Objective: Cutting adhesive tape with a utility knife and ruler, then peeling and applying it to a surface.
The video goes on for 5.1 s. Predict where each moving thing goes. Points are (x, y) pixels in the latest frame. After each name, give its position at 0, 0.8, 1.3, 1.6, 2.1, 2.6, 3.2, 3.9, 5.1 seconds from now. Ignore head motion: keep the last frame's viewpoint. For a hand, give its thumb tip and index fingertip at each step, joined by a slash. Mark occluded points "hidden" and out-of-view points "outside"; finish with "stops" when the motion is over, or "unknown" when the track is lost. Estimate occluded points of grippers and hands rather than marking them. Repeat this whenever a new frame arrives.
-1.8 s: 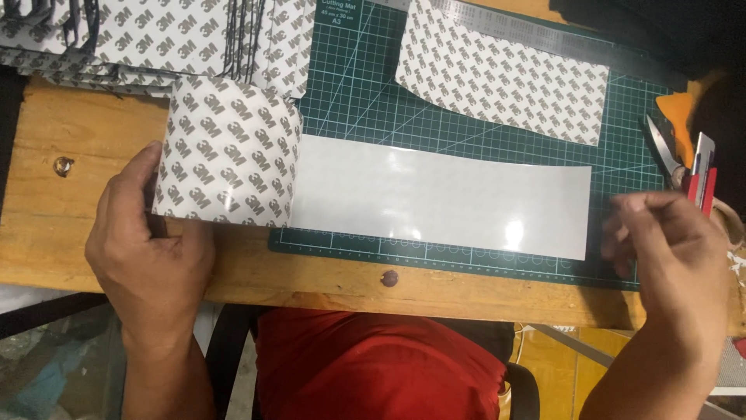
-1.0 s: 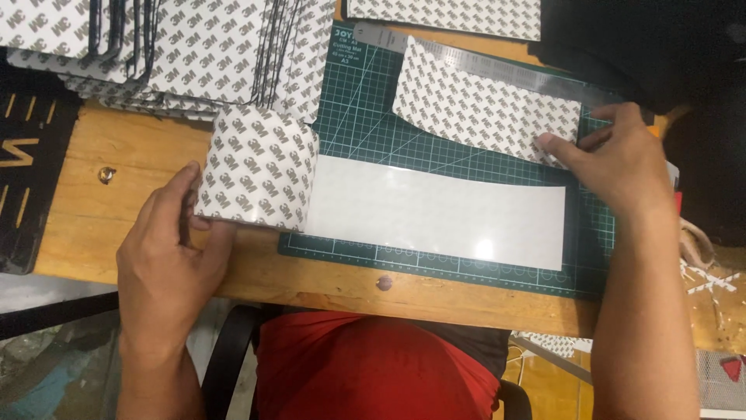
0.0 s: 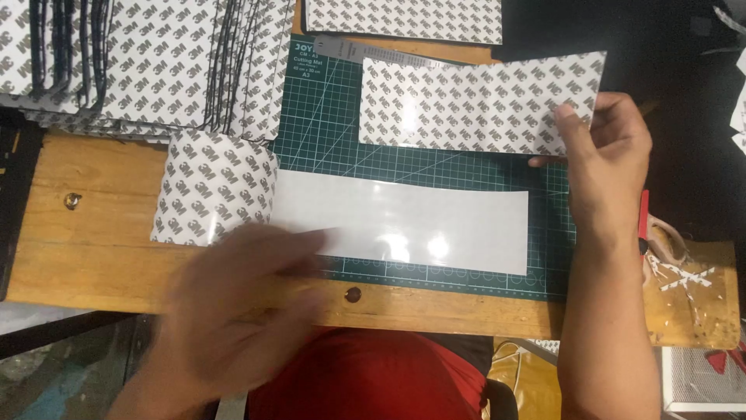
cut strip of 3M-printed adhesive tape: (478, 106) (479, 93) (536, 81) (536, 84) (508, 83) (496, 75) (482, 103) (479, 98) (476, 96)
left hand: (317, 292)/(326, 231) (527, 158)/(532, 121) (424, 89)/(355, 38) (411, 94)/(395, 66) (422, 106)/(415, 77) (468, 147)/(458, 103) (486, 158)/(481, 108) (480, 148)/(475, 102) (479, 147)/(471, 94)
right hand: (562, 107)/(577, 109) (552, 136)/(575, 112) (631, 101)/(646, 104) (633, 101)/(642, 99) (569, 111)/(602, 67) (473, 143)/(471, 100) (512, 145)/(501, 115) (506, 152)/(493, 119) (502, 153)/(492, 127)

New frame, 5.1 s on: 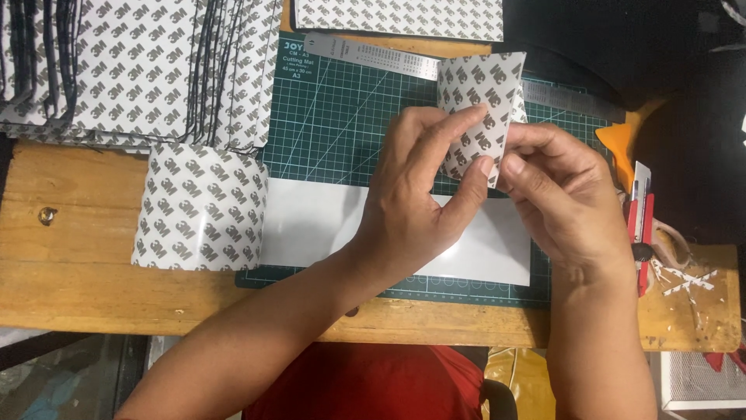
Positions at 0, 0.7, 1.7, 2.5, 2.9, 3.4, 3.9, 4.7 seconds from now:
cut strip of 3M-printed adhesive tape: (480, 105) (494, 104) (503, 108) (523, 108) (536, 107) (523, 109) (524, 108) (517, 108)
white tape backing liner: hidden hidden hidden hidden hidden (499, 152) (493, 151) (483, 144)
left hand: (486, 162)/(478, 107) (482, 161)/(485, 107) (491, 180)/(489, 110) (490, 179)/(493, 115) (493, 180)/(497, 119) (489, 170)/(495, 118) (483, 165)/(489, 119) (479, 152)/(478, 122)
right hand: (508, 166)/(497, 138) (503, 165)/(496, 142) (503, 161)/(501, 144) (502, 159)/(506, 141) (501, 156)/(512, 145) (512, 148)/(514, 128) (516, 145)/(519, 133) (500, 150)/(518, 138)

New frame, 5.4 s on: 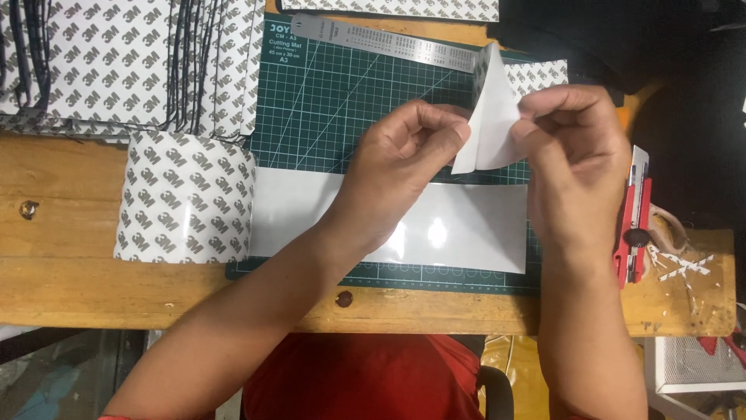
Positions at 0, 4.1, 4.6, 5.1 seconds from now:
cut strip of 3M-printed adhesive tape: (513, 99) hidden (520, 118) (514, 147)
white tape backing liner: (472, 128) hidden hidden (658, 12)
left hand: (463, 131)/(461, 134) (368, 120)/(384, 76) (356, 111)/(374, 104) (323, 135)/(325, 118)

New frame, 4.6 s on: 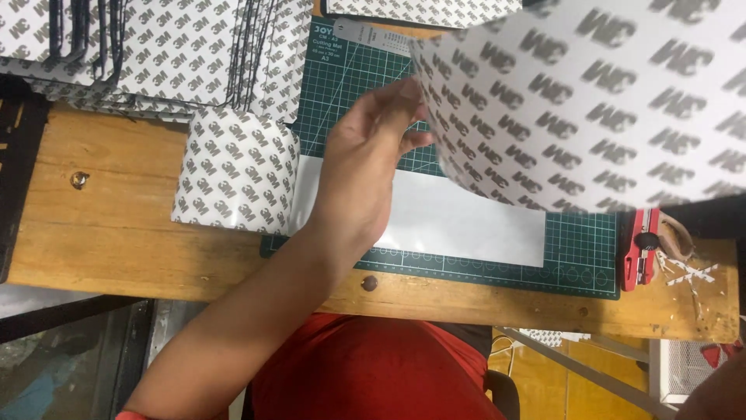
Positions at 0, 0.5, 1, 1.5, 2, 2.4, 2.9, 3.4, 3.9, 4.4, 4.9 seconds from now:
cut strip of 3M-printed adhesive tape: (559, 111) (548, 141) (506, 151) (470, 168) (443, 194) (441, 195) (428, 199) (429, 206) (431, 209) (428, 211) (425, 213)
left hand: (410, 98)/(422, 96) (382, 115)/(382, 103) (366, 129)/(365, 104) (345, 149)/(337, 133) (332, 171)/(324, 160) (327, 178)/(318, 165) (323, 179)/(309, 172) (330, 191)/(323, 181) (336, 197)/(332, 181) (333, 197)/(329, 184) (329, 199)/(328, 187)

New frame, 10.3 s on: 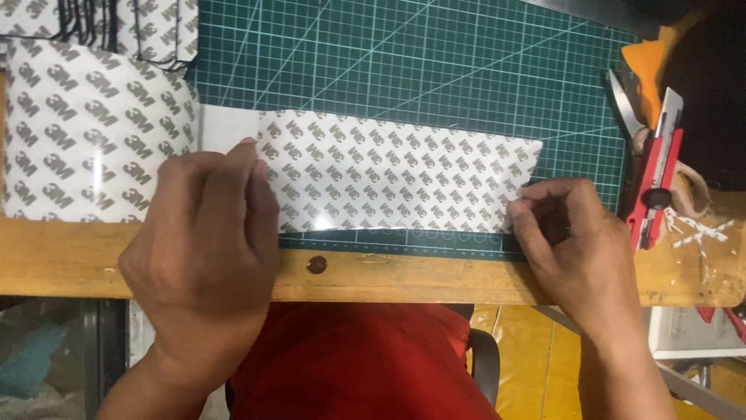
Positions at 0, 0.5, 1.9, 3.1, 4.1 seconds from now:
left hand: (254, 158)/(251, 159) (249, 153)/(248, 148) (212, 162)/(239, 154) (212, 165)/(238, 155) (214, 171)/(240, 161)

